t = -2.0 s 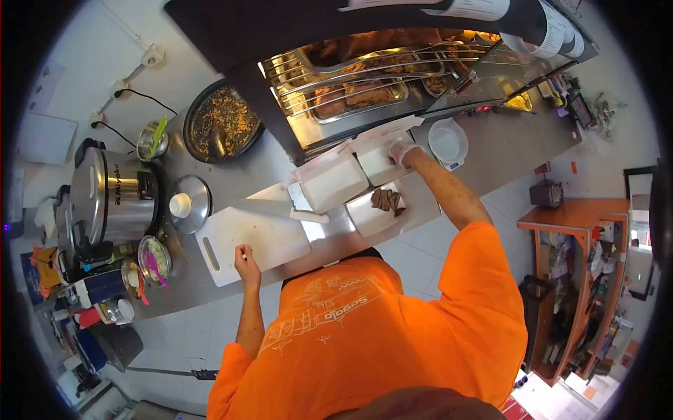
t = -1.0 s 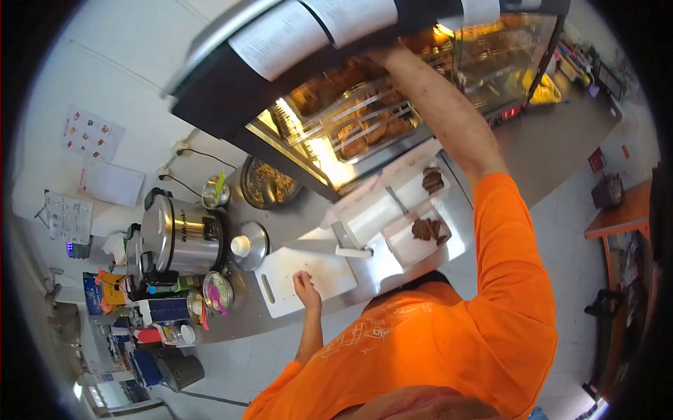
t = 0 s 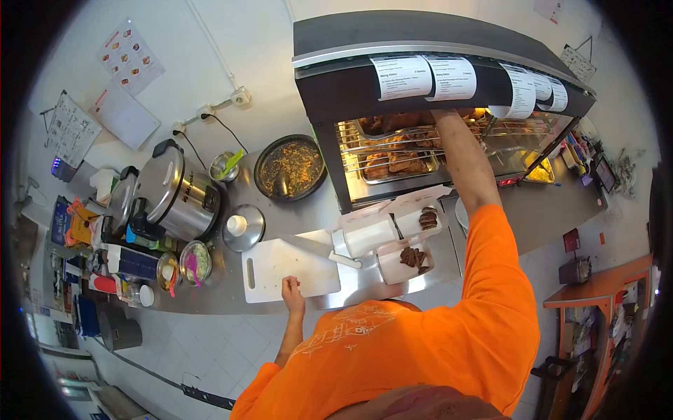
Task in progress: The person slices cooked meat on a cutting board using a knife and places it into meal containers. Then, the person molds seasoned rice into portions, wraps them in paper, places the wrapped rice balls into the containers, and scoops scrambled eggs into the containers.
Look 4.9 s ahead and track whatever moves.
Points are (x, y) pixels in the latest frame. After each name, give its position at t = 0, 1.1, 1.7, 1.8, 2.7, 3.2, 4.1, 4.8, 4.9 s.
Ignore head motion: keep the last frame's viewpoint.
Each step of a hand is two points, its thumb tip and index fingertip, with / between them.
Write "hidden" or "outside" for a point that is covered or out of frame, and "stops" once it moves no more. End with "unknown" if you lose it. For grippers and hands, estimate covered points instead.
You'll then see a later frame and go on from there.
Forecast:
golden fried chicken piece: hidden (301, 258) (295, 275) (295, 274) (300, 271) stops
large knife with white handle: (320, 249) (320, 249) (320, 249) (320, 249) (286, 273) (293, 273) (306, 266) (327, 247) (314, 244)
left hand: (292, 277)/(296, 279) (251, 292)/(256, 294) (225, 294)/(230, 296) (225, 291)/(230, 294) (282, 245)/(281, 244) (297, 245)/(298, 244) (307, 232)/(307, 232) (288, 227)/(286, 223) (268, 245)/(266, 243)
right hand: (416, 83)/(418, 71) (302, 258)/(299, 252) (288, 282)/(292, 268) (287, 277)/(291, 263) (293, 288)/(296, 285) (299, 291)/(304, 288) (313, 282)/(316, 279) (317, 264)/(324, 261) (309, 260)/(321, 247)

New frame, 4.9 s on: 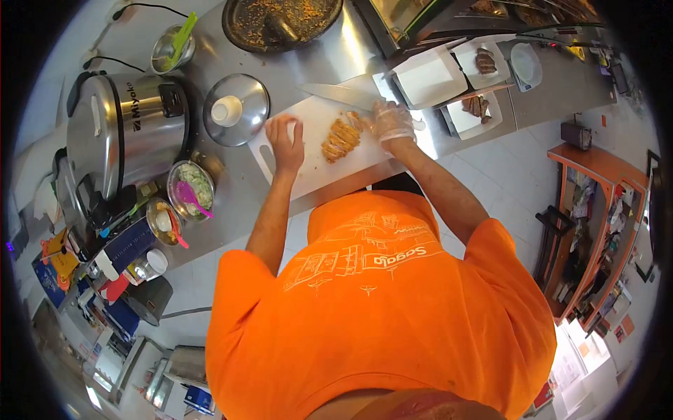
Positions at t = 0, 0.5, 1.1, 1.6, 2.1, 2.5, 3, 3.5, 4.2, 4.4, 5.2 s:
golden fried chicken piece: (342, 136) (323, 147) (387, 104) (443, 72) (443, 72) (443, 72) (443, 72) (443, 72) (443, 72) (443, 72) hidden
large knife with white handle: (357, 99) (360, 97) (360, 97) (364, 96) (375, 106) (388, 72) (251, 63) (254, 60) (352, 59) (374, 89) (299, 235)
white plastic cutting board: (323, 143) (323, 143) (323, 143) (323, 143) (336, 145) (295, 130) (240, 58) (245, 60) (285, 179) (320, 158) (300, 245)
left hand: (301, 123)/(296, 120) (288, 194)/(286, 193) (391, 98)/(385, 90) (306, 134)/(289, 132) (299, 195)/(296, 193) (259, 201)/(259, 193) (219, 103)/(214, 101) (229, 114)/(222, 111) (244, 237)/(239, 232) (268, 197)/(266, 190) (276, 303)/(271, 303)
right hand: (364, 124)/(374, 103) (313, 153)/(318, 139) (440, 77)/(432, 72) (415, 128)/(416, 121) (403, 139)/(411, 133) (415, 120)/(419, 119) (296, 70)/(286, 59) (294, 68)/(292, 63) (364, 85)/(361, 91) (400, 128)/(403, 116) (238, 314)/(212, 293)

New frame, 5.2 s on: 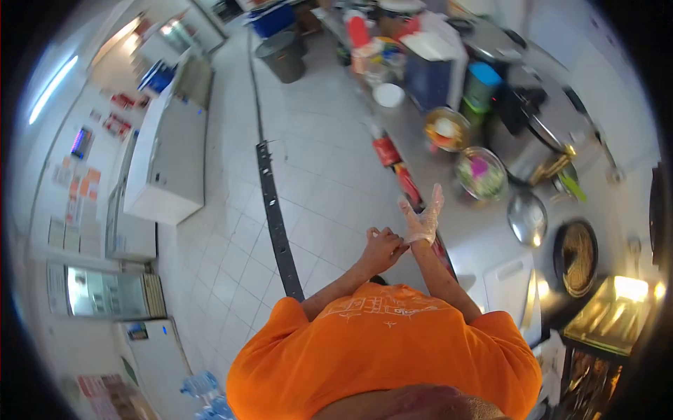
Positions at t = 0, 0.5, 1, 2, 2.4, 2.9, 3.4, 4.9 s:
left hand: (406, 253)/(403, 246) (311, 177)/(312, 182) (231, 161)/(237, 168) (210, 95)/(212, 99) (202, 74)/(203, 78) (176, 45)/(175, 45) (157, 33)/(154, 34) (159, 24)/(158, 23)
right hand: (402, 205)/(439, 186) (369, 129)/(370, 134) (225, 73)/(227, 75) (228, 61)/(230, 62) (233, 50)/(234, 52) (216, 39)/(218, 40) (212, 39)/(213, 40) (165, 22)/(165, 23)

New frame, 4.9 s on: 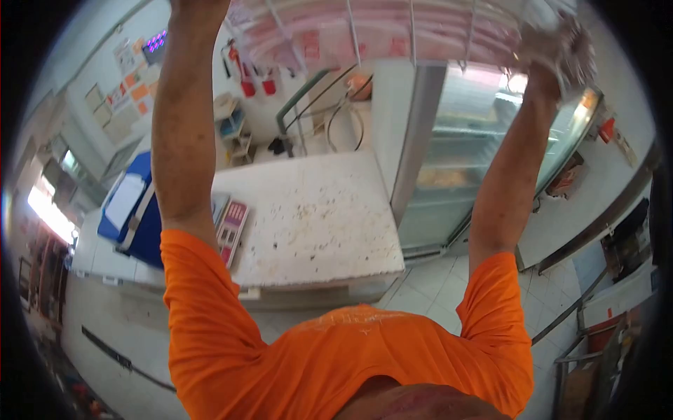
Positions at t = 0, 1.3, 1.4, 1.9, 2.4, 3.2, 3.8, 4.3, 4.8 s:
white wire basket: (389, 31) (312, 242) (312, 242) (312, 242) (312, 242) (312, 242) (312, 242) (312, 242) hidden
plastic pack of pink printed wrappers: (363, 37) (309, 249) (309, 249) (305, 243) (305, 243) (305, 243) (305, 243) (305, 243) hidden
sheet of wrapping paper: hidden hidden hidden hidden hidden (303, 262) (167, 277) (107, 358) (84, 388)
right hand: (525, 15)/(531, 25) (409, 309)/(413, 306) (419, 315)/(422, 313) (419, 310)/(420, 312) (411, 308)/(412, 310) (407, 308)/(408, 310) (298, 308)/(302, 309) (230, 328)/(237, 327) (86, 350)/(95, 354)

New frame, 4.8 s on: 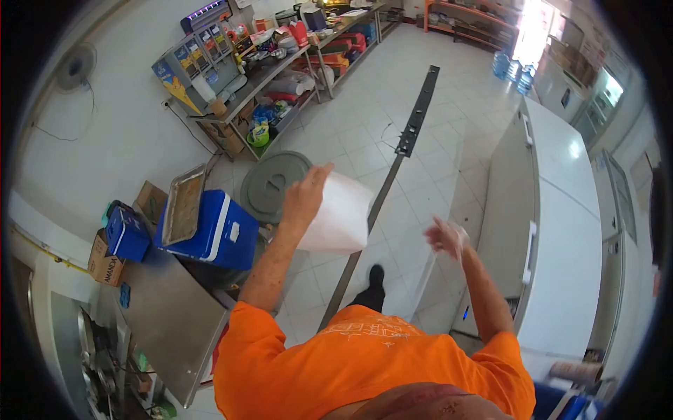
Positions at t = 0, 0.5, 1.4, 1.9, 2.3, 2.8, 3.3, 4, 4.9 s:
sheet of wrapping paper: (336, 213) (408, 105) (362, 21) (380, 13) (359, 2) (355, 1) (350, 1) (346, 1) (343, 4)
left hand: (324, 182)/(331, 164) (412, 112)/(425, 110) (355, 30)/(356, 33) (351, 23)/(352, 25) (329, 27)/(329, 30) (331, 27)/(330, 29) (337, 20)/(336, 21) (343, 22)/(343, 25) (319, 10)/(313, 10)
right hand: (436, 214)/(428, 235) (404, 125)/(404, 130) (377, 20)/(375, 22) (389, 11)/(390, 13) (367, 1)/(368, 2) outside/(360, 1) outside/(351, 2) (345, 2)/(344, 4) (344, 2)/(344, 4)

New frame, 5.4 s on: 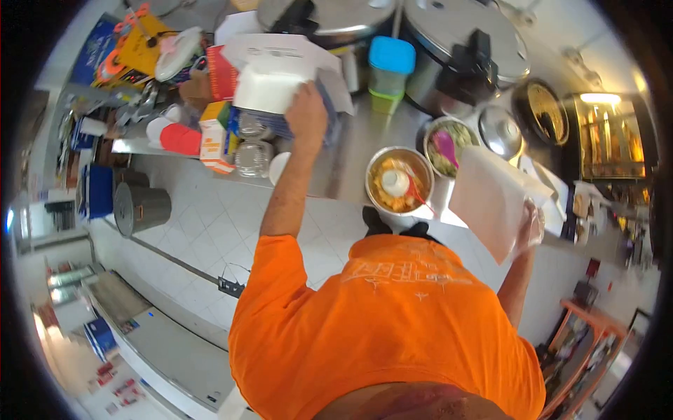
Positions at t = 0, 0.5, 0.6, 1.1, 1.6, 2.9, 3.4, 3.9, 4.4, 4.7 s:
sheet of wrapping paper: (496, 202) (517, 222) (533, 224) (566, 236) (563, 242) (377, 161) (368, 159) stops
steel bowl of scrambled eggs: (399, 181) (401, 183) (405, 187) (501, 196) (508, 165) stops
stack of dark blue meal boxes: (284, 89) (298, 100) stops
small white molding cup: (507, 127) (507, 127) (507, 127) (507, 127) (507, 127) (507, 127) (507, 127) (523, 130) (406, 135) (423, 129)
magenta rice paddle: (445, 145) (445, 145) (445, 145) (445, 145) (445, 145) (445, 145) (445, 145) (445, 145) (453, 140) (471, 133)
left hand: (317, 100)/(311, 89) (376, 198)/(373, 194) (377, 204)/(374, 200) (479, 206)/(477, 200) (508, 191)/(498, 191) (385, 169)/(379, 145) (505, 141)/(506, 125) (528, 134)/(526, 118) (390, 128)/(403, 121) (407, 119)/(420, 117)
right hand: (532, 203)/(525, 203) (555, 224)/(553, 221) (565, 225)/(562, 222) (581, 244)/(577, 241) (575, 247)/(575, 237) (471, 172)/(478, 173) (528, 160)/(527, 161) (495, 191)/(494, 190) (463, 156)/(463, 154) (479, 146)/(479, 147)

